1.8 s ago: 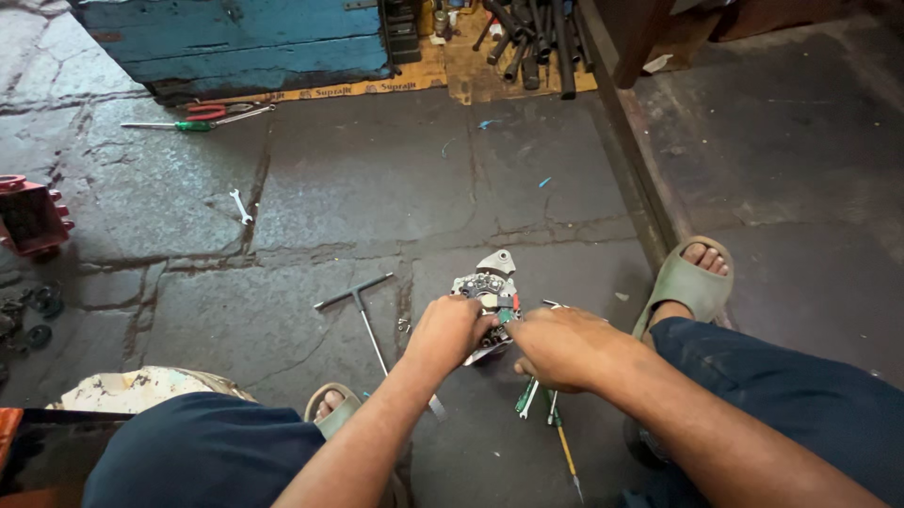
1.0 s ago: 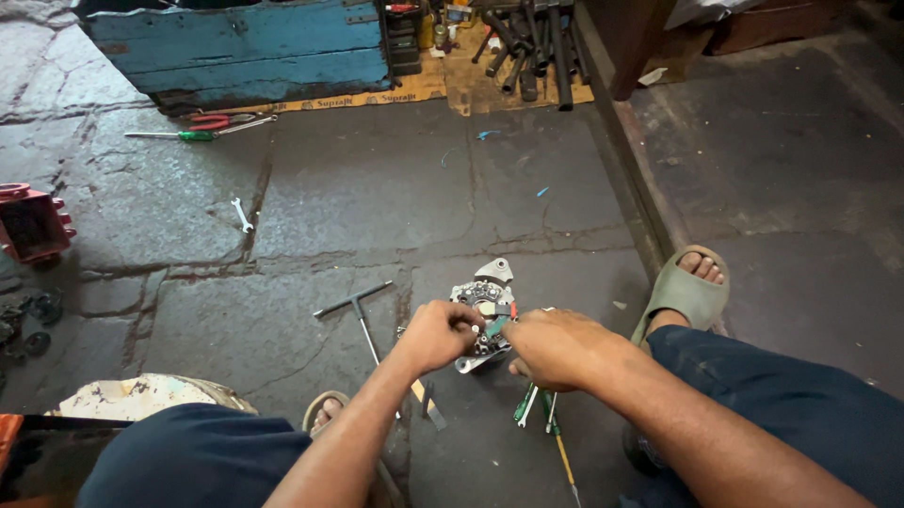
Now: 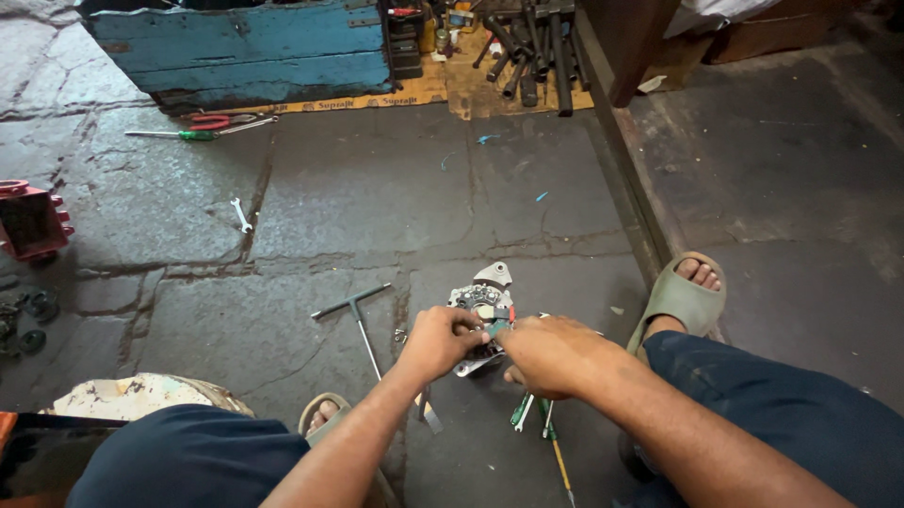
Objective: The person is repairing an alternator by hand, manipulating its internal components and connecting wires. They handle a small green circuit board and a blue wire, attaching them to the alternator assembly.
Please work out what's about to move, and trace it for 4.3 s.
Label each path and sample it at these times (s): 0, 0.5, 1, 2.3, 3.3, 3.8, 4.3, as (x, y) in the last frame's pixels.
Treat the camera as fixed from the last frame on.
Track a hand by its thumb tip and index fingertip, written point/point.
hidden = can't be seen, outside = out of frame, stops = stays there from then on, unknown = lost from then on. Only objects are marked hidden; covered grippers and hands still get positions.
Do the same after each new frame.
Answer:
left hand: (484, 337)/(477, 327) (423, 299)/(430, 302) (399, 357)/(388, 347) (411, 320)/(407, 315) (402, 298)/(399, 298) (373, 278)/(369, 271) (467, 351)/(477, 325)
right hand: (512, 379)/(515, 350) (513, 380)/(518, 352) (525, 380)/(520, 352) (547, 336)/(533, 298) (545, 365)/(527, 330) (550, 354)/(532, 307) (564, 363)/(551, 322)

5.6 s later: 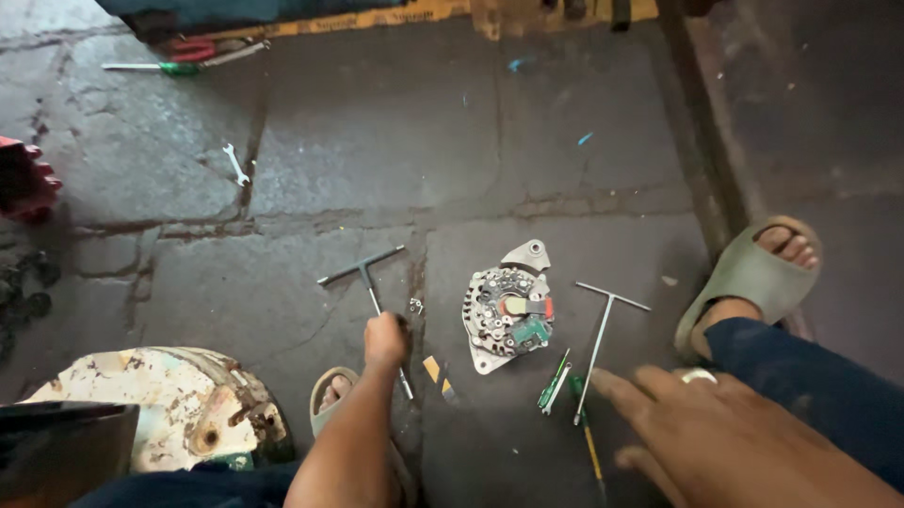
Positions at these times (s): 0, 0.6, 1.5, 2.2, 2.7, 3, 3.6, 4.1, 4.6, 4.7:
green and black voltage regulator with red cap: (533, 326) (533, 326) (543, 339) (552, 341) (553, 336) (555, 335) (583, 334) (523, 353) (510, 330) (511, 331)
small cream plastic cap: (516, 305) (516, 305) (516, 305) (535, 320) (533, 318) (535, 317) (560, 296) (548, 348) (539, 342) (540, 344)
left hand: (401, 327)/(402, 325) (406, 321)/(407, 308) (408, 349)/(387, 308) (413, 360)/(389, 325) (420, 363)/(391, 334) (422, 363)/(393, 334) (541, 390)/(552, 350) (522, 411)/(525, 343) (521, 399)/(532, 315) (526, 399)/(530, 313)
right hand: (627, 462)/(607, 381) (654, 471)/(610, 401) (520, 390)/(565, 384) (528, 383)/(562, 370) (532, 380)/(565, 365) (533, 375)/(567, 360) (654, 383)/(541, 426) (653, 375)/(599, 338) (566, 366)/(537, 343) (564, 365)/(535, 342)

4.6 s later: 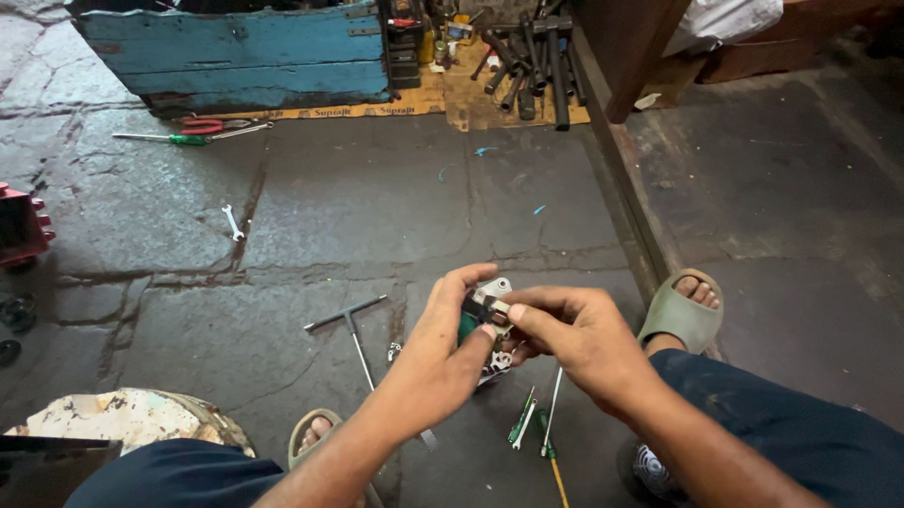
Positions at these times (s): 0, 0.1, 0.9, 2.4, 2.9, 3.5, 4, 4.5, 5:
green and black voltage regulator with red cap: (476, 317) (477, 318) (473, 320) (474, 301) (526, 305) (539, 284) (528, 288) (532, 289) (525, 292)
small cream plastic cap: (499, 312) (500, 314) (505, 315) (518, 395) stops
left hand: (486, 331)/(491, 270) (490, 333)/(490, 270) (490, 340)/(468, 267) (450, 324)/(455, 298) (470, 320)/(494, 260) (511, 334)/(518, 327) (498, 320)/(503, 320) (500, 319)/(500, 320) (488, 314)/(490, 314)
right hand: (518, 312)/(496, 304) (516, 312)/(495, 304) (514, 309)/(501, 299) (534, 207)/(526, 213) (551, 276)/(518, 295) (576, 275)/(539, 286) (564, 285)/(528, 289) (567, 283)/(532, 286) (562, 288)/(528, 294)

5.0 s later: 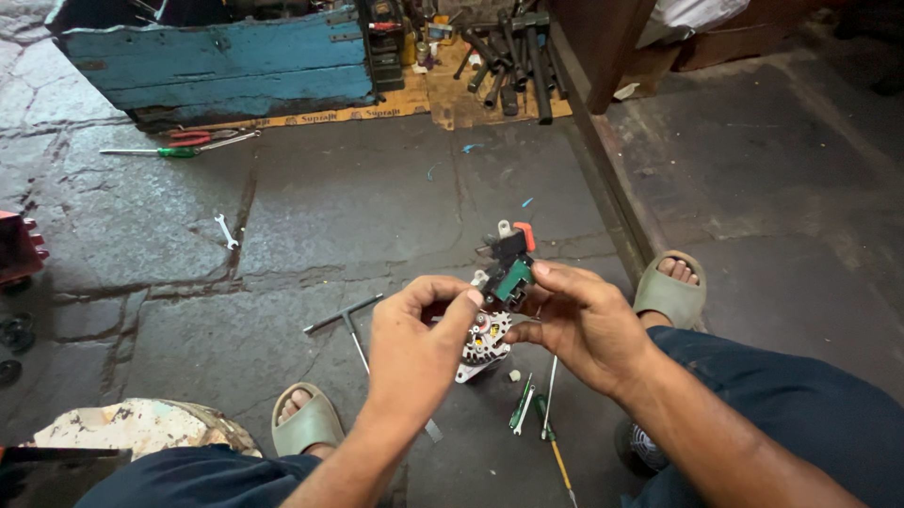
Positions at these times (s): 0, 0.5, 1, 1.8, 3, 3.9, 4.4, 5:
green and black voltage regulator with red cap: (510, 272) (507, 271) (510, 271) (516, 307) (539, 356) (542, 350) (540, 348) (505, 337)
left hand: (473, 294)/(476, 295) (472, 295)/(477, 297) (476, 299)/(482, 299) (479, 309)/(479, 318) (424, 286)/(425, 271) (435, 291)/(436, 277) stops
right hand: (544, 264)/(512, 274) (545, 266)/(509, 274) (547, 264)/(511, 271) (536, 290)/(520, 263) (550, 341)/(546, 318) (547, 341)/(543, 307) (547, 337)/(540, 316) (510, 322)/(506, 315)

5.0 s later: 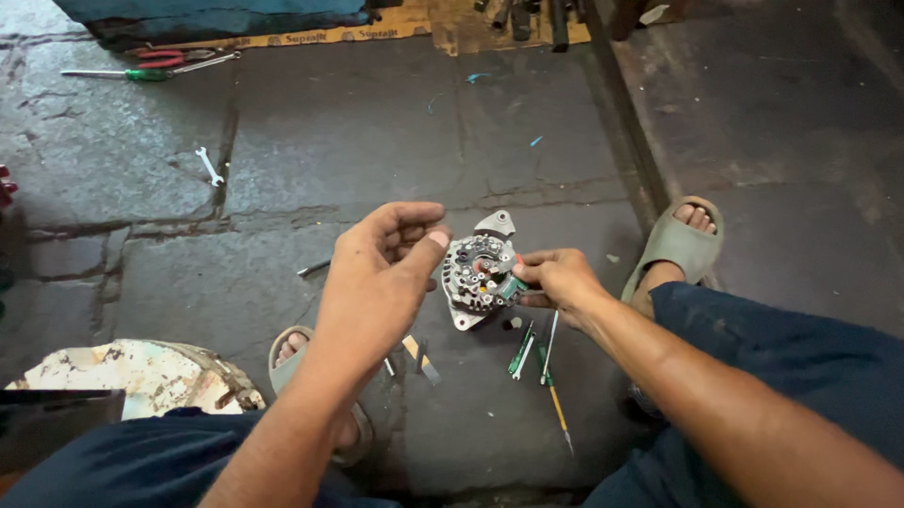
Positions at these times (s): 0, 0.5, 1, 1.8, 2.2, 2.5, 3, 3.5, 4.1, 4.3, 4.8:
green and black voltage regulator with red cap: (511, 284) (517, 278) (517, 266) (513, 254) (515, 245) (519, 242) (506, 246) (500, 248) (496, 252) (503, 257) (506, 285)
left hand: (443, 235)/(443, 214) (426, 238)/(421, 209) (438, 248)/(436, 225) (482, 296)/(487, 269) (495, 306)/(484, 250) (494, 299)/(491, 247) (475, 281)/(467, 253) (461, 262)/(455, 234) (463, 272)/(458, 240) (466, 264)/(461, 230) (468, 287)/(472, 255)
right hand: (517, 268)/(512, 261) (521, 262)/(518, 258) (520, 240)/(511, 240) (535, 236)/(516, 223) (540, 244)/(519, 209) (547, 244)/(527, 205) (546, 234)/(531, 207) (543, 240)/(534, 213) (542, 223)/(522, 215) (548, 216)/(532, 220) (540, 252)/(539, 260)

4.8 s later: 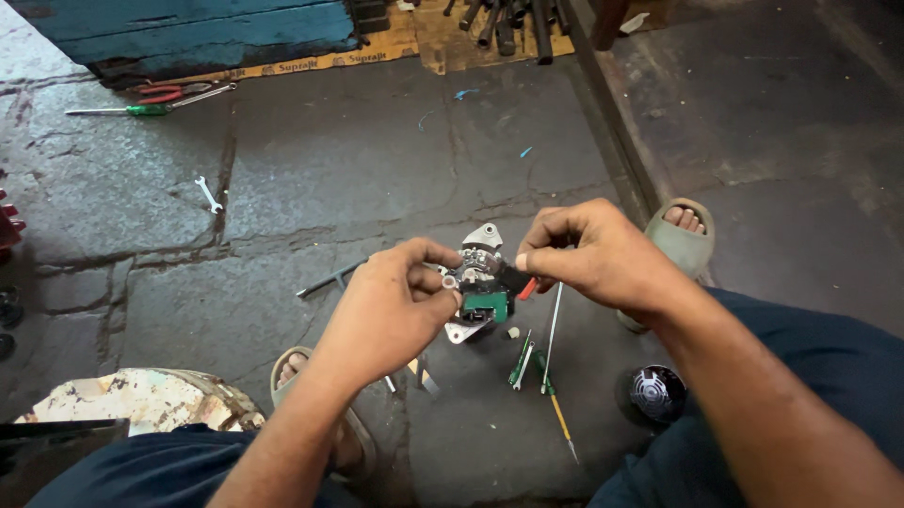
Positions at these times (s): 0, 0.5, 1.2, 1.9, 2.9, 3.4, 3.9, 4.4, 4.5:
green and black voltage regulator with red cap: (490, 295) (500, 294) (495, 296) (501, 294) (531, 339) (527, 321) (519, 303) (488, 302) (477, 314)
left hand: (453, 299)/(456, 267) (466, 306)/(471, 280) (449, 298)/(473, 278) (454, 292)/(473, 275) (504, 338)/(514, 325) (486, 301)/(518, 320) (471, 281)/(505, 309) (458, 267)/(476, 309) (459, 270)/(473, 314)
right hand: (521, 261)/(522, 269) (524, 252)/(521, 263) (519, 257)/(518, 266) (527, 247)/(525, 255) (546, 273)/(547, 291) (543, 259)/(544, 282) (547, 237)/(536, 250) (506, 338)/(506, 293) (496, 348)/(503, 318)

